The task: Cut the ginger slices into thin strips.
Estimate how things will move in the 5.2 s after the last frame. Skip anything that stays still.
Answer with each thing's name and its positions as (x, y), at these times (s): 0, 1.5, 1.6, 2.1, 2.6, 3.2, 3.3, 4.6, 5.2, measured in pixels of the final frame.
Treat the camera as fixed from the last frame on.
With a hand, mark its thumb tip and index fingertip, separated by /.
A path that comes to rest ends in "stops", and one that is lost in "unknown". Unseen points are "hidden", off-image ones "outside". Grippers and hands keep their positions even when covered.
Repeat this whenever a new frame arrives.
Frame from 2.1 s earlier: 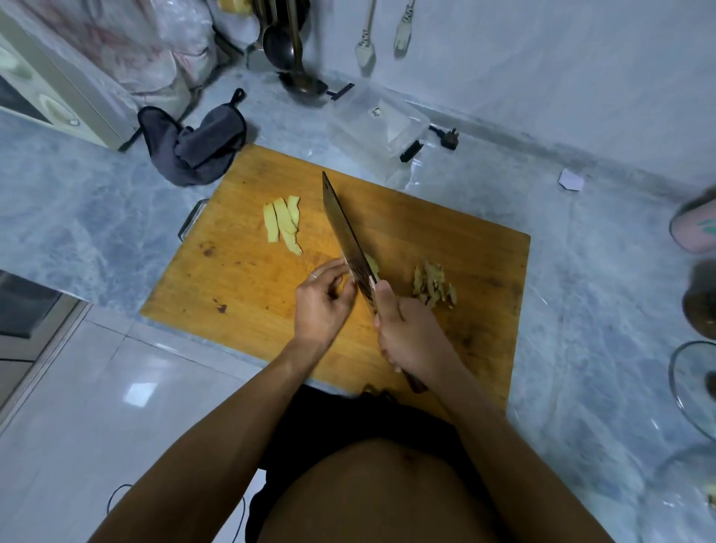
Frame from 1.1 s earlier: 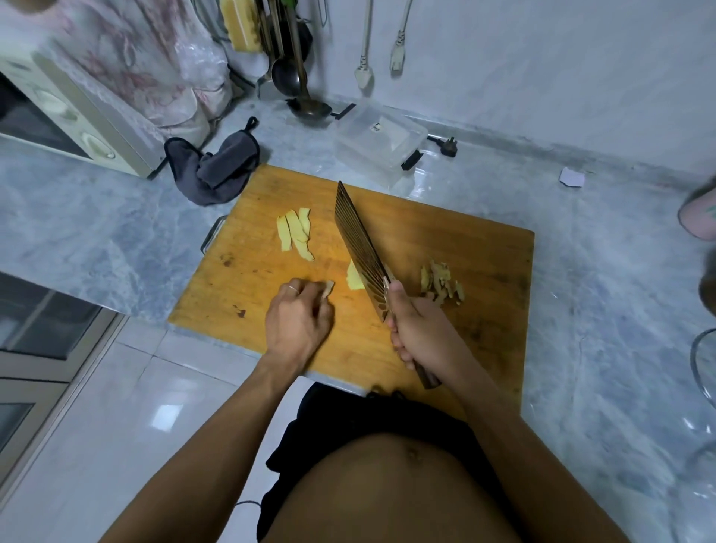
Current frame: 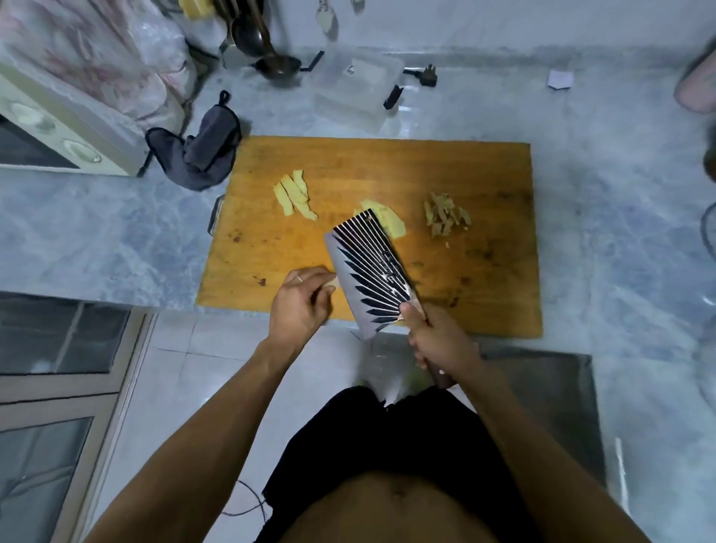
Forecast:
cleaver with black striped blade: (375, 274) (355, 290) (354, 292) (349, 291) (344, 295) (338, 297) (340, 297) (319, 291) (339, 279)
small ginger end piece: (333, 281) (321, 290) (322, 291) (319, 291) (314, 292) (312, 289) (314, 288) (306, 292) (287, 285)
left hand: (327, 287)/(332, 279) (301, 301)/(317, 290) (301, 301)/(318, 290) (302, 298)/(314, 288) (305, 295)/(309, 287) (303, 293)/(308, 286) (304, 292)/(308, 285) (292, 290)/(299, 284) (277, 284)/(282, 269)
right hand: (401, 302)/(407, 328) (374, 321)/(364, 366) (374, 328)/(366, 364) (372, 324)/(369, 349) (367, 331)/(362, 350) (356, 335)/(356, 360) (356, 338)/(357, 360) (333, 328)/(330, 359) (355, 310)/(356, 350)

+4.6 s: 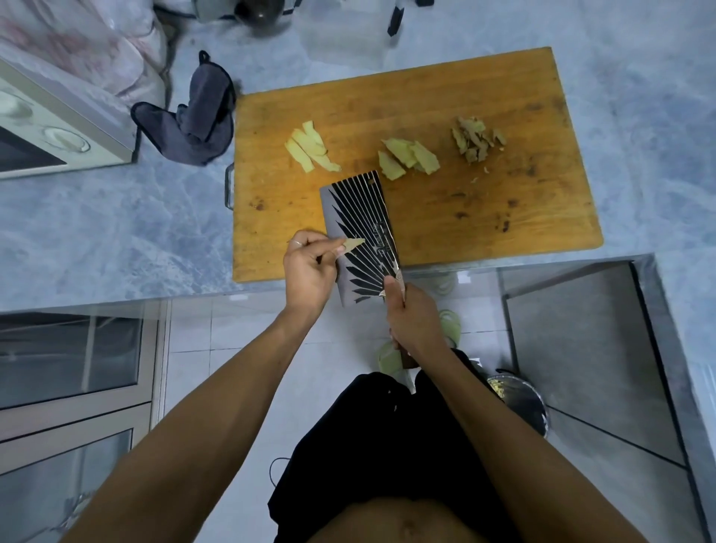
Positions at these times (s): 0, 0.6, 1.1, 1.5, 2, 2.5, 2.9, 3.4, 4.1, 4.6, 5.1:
cleaver with black striped blade: (365, 241) (388, 220) (421, 200) (438, 156) (432, 119) (405, 129) (398, 139) (442, 92) (471, 74) (404, 120) (387, 121)
small ginger end piece: (351, 244) (329, 240) (340, 234) (350, 232) (338, 191) (357, 188) (349, 170) (321, 221) (321, 221) (321, 221) hidden
bunch of broad ginger slices: (408, 157) (408, 157) (408, 157) (408, 157) (408, 157) (408, 157) (408, 157) (408, 157) (369, 180) (338, 184) (324, 160)
bunch of long ginger slices: (310, 148) (310, 148) (310, 148) (310, 148) (310, 148) (310, 148) (310, 148) (310, 148) (310, 148) (310, 148) (302, 135)
left hand: (333, 247)/(339, 240) (316, 244)/(317, 228) (339, 243)/(339, 226) (346, 241)/(346, 233) (337, 197)/(339, 194) (347, 188)/(346, 188) (337, 184)/(342, 184) (369, 187)/(367, 166) (371, 195)/(374, 182) (371, 204)/(310, 215) (333, 145)/(297, 133)
right hand: (388, 275)/(390, 308) (414, 248)/(419, 291) (453, 229)/(458, 272) (474, 180)/(479, 228) (471, 139)/(482, 183) (448, 138)/(470, 169) (444, 152)/(470, 170) (485, 111)/(491, 145) (509, 101)/(515, 137) (440, 132)/(445, 165) (420, 130)/(427, 159)

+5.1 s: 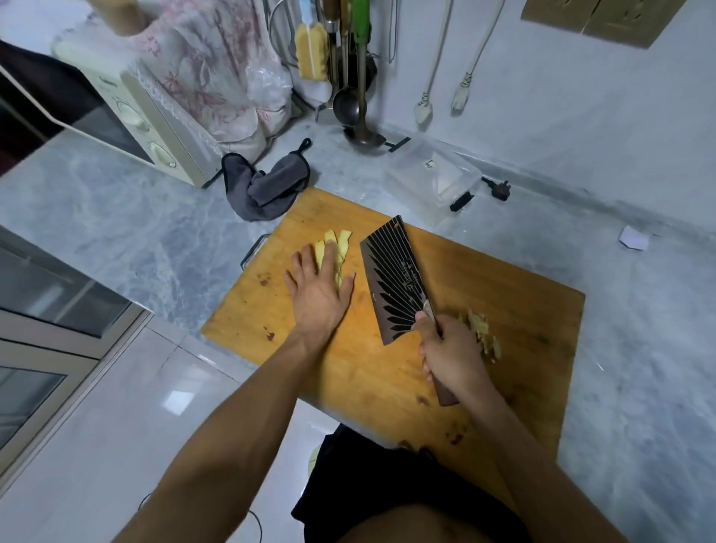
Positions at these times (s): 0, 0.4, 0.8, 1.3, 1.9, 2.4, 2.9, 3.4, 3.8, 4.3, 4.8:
cleaver with black striped blade: (397, 284) (389, 270) (383, 286) (383, 291) (386, 296) (388, 301) (396, 297) (397, 292) (401, 296) (394, 300) (398, 301)
bunch of broad ginger slices: (336, 278) (316, 273) (295, 269) (287, 278) (294, 280) stops
wide tapered ginger slice: hidden hidden hidden (274, 281) (275, 291) (291, 303) (348, 324) stops
thin ginger slice: hidden hidden hidden hidden hidden hidden hidden (288, 291) (277, 293) (283, 297) (298, 312)
left hand: (350, 271)/(329, 243) (319, 258)/(306, 241) (286, 275)/(283, 263) (274, 292)/(263, 276) (278, 302)/(267, 285) (287, 306)/(289, 305) (343, 317)/(335, 326) (273, 288)/(270, 283) (265, 296)/(267, 284) (274, 311)/(274, 294) (284, 326)/(289, 314)
right hand: (420, 309)/(416, 334) (414, 295)/(414, 324) (409, 309)/(407, 336) (410, 314)/(408, 339) (414, 320)/(411, 342) (418, 325)/(414, 349) (426, 324)/(422, 348) (424, 320)/(420, 347) (427, 323)/(425, 351) stops

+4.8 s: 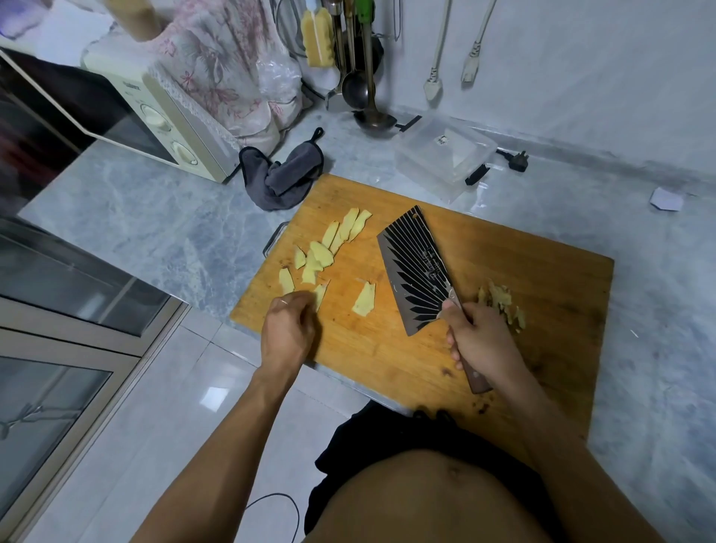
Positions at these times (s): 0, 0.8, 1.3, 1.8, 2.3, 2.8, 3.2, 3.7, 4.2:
cleaver with black striped blade: (416, 274) (416, 276) (418, 281) (418, 279) (419, 280) (420, 279) (421, 279) (423, 281) (402, 270)
thin ginger slice: (319, 294) (355, 293) (313, 299) (315, 300) stops
small ginger slice: (286, 280) (286, 280) (286, 280) (286, 280) (284, 278) (318, 285) (364, 292) (374, 294) (374, 294)
left hand: (306, 307)/(311, 296) (352, 303)/(352, 302) (360, 301)/(353, 313) (302, 314)/(301, 301) (298, 284)/(288, 291) (316, 287)/(311, 275) (366, 300)/(359, 294) (349, 307)/(348, 301) (322, 309)/(316, 290)
right hand: (446, 297)/(445, 326) (445, 299)/(440, 324) (446, 304)/(446, 334) (447, 304)/(443, 332) (447, 304)/(447, 334) (448, 304)/(443, 330) (450, 304)/(447, 332) (449, 311)/(462, 339) (434, 300)/(446, 329)

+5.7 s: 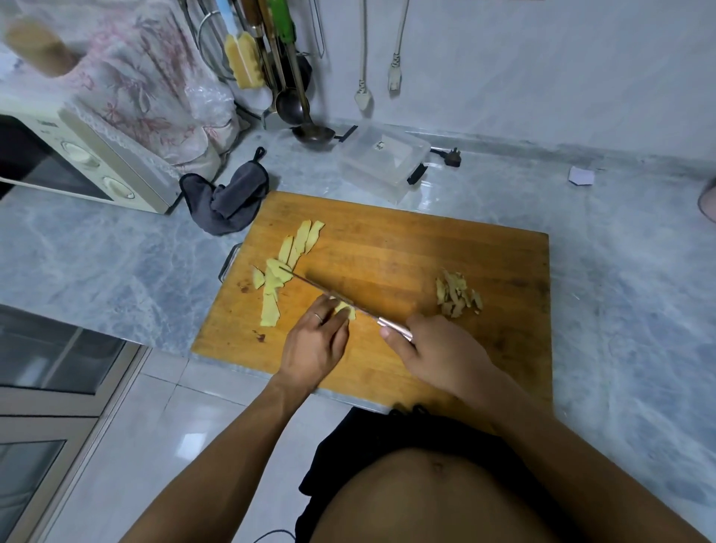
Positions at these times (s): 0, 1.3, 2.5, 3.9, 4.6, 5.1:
cleaver with black striped blade: (347, 301) (347, 311) (343, 310) (340, 310) (337, 309) (325, 304)
wide tapered ginger slice: (347, 309) (371, 317) (361, 313) (350, 307) (345, 305) (341, 303)
left hand: (342, 323)/(346, 313) (338, 322)/(342, 321) (341, 322)/(342, 323) (341, 322)/(342, 324) (341, 321)/(341, 323) (341, 323)/(335, 331)
right hand: (383, 327)/(414, 343) (377, 339)/(402, 354) (371, 337)/(393, 349) (370, 339)/(391, 350) (366, 336)/(389, 352) (353, 331)/(375, 342)

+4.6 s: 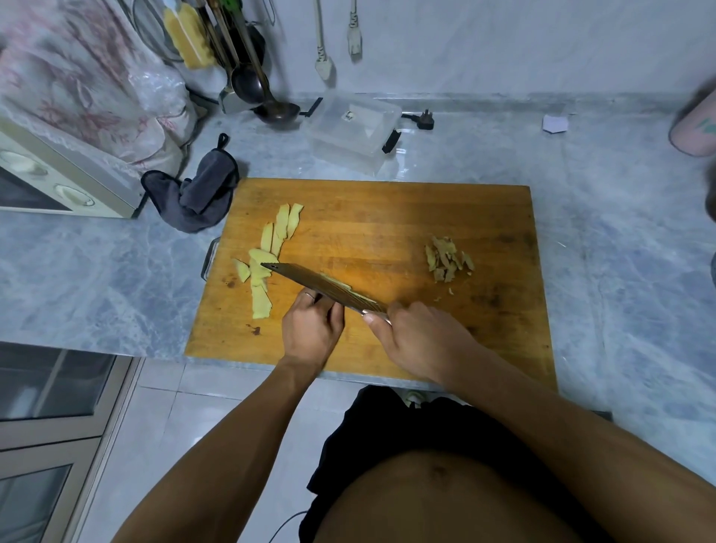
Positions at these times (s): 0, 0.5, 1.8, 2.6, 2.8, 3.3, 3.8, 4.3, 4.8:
cleaver with black striped blade: (330, 290) (318, 287) (325, 292) (315, 286) (322, 288) (323, 292) (315, 291) (323, 296) (313, 291)
left hand: (336, 302)/(336, 305) (336, 304)/(331, 313) (334, 306)/(332, 309) (334, 305)/(331, 311) (339, 306)/(338, 302) (337, 313)/(338, 302) stops
right hand: (364, 312)/(389, 325) (350, 309)/(374, 318) (361, 315)/(385, 323) (349, 310)/(374, 319) (355, 308)/(379, 320) (357, 317)/(384, 326) (349, 316)/(375, 325) (359, 321)/(385, 330) (347, 318)/(373, 325)

